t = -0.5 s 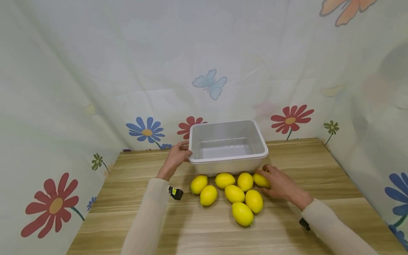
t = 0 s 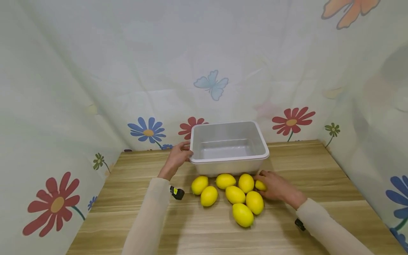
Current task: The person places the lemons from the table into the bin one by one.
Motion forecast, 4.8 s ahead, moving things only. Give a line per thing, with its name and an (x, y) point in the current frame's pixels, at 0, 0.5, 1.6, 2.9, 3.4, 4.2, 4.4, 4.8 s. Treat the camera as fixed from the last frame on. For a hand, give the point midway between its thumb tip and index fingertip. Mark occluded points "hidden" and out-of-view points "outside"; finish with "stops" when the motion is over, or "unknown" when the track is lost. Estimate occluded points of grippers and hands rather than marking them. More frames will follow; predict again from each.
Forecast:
yellow lemon: (262, 184) (263, 183) (258, 168) (244, 136) (239, 128) (236, 125) (235, 127) (235, 131)
right hand: (251, 184) (253, 185) (246, 169) (235, 138) (232, 130) (230, 129) (229, 130) (231, 134)

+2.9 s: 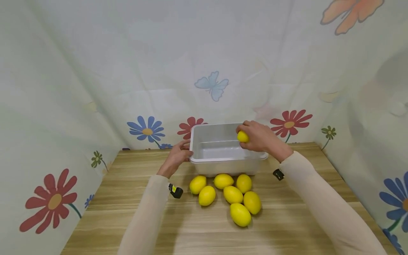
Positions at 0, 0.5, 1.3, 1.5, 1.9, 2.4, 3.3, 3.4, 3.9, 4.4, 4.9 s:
yellow lemon: (244, 136) (240, 128) (237, 125) (235, 127) (235, 131) (240, 150) stops
right hand: (234, 139) (231, 131) (229, 129) (228, 131) (229, 135) (232, 136) (227, 137) (226, 139) (226, 146) (231, 155) (235, 168)

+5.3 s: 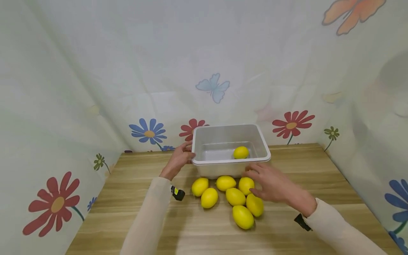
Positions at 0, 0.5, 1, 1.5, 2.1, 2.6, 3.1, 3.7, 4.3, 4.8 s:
yellow lemon: (255, 205) (255, 205) (255, 205) (255, 206) (256, 207) (258, 212) (258, 212) (259, 203) (260, 191) (259, 178)
right hand: (241, 183) (244, 196) (244, 205) (244, 211) (245, 210) (245, 214) (248, 214) (249, 204) (250, 194) (247, 181)

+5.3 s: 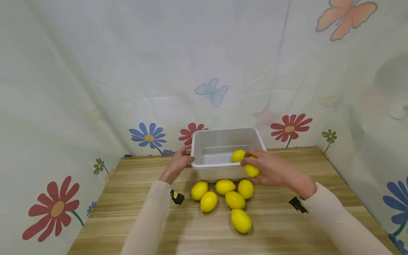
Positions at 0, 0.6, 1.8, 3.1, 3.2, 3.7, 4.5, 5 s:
yellow lemon: (252, 169) (245, 156) (239, 136) (227, 133) (226, 133) (225, 137) hidden hidden
right hand: (241, 173) (234, 160) (229, 139) (220, 137) (219, 138) (218, 141) stops

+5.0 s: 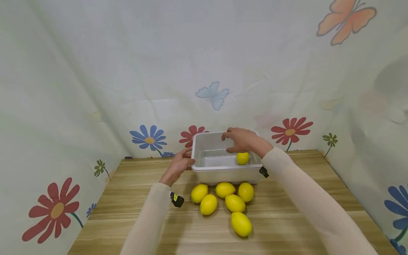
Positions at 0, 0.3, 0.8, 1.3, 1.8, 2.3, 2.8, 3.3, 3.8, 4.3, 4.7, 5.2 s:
right hand: (221, 146) (221, 150) (225, 160) (227, 177) (228, 192) (228, 209) (229, 219) (230, 225) (231, 227) (230, 231) stops

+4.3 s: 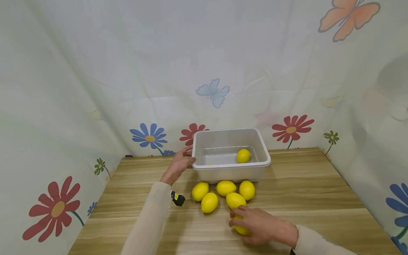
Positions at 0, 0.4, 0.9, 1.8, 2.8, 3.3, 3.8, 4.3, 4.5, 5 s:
yellow lemon: (242, 225) (240, 228) (241, 228) (242, 215) (246, 186) (245, 177) (241, 165) (236, 151) (235, 147) (233, 134)
right hand: (231, 229) (231, 233) (231, 232) (233, 220) (233, 188) (233, 178) (228, 166) (223, 153) (223, 148) (222, 135)

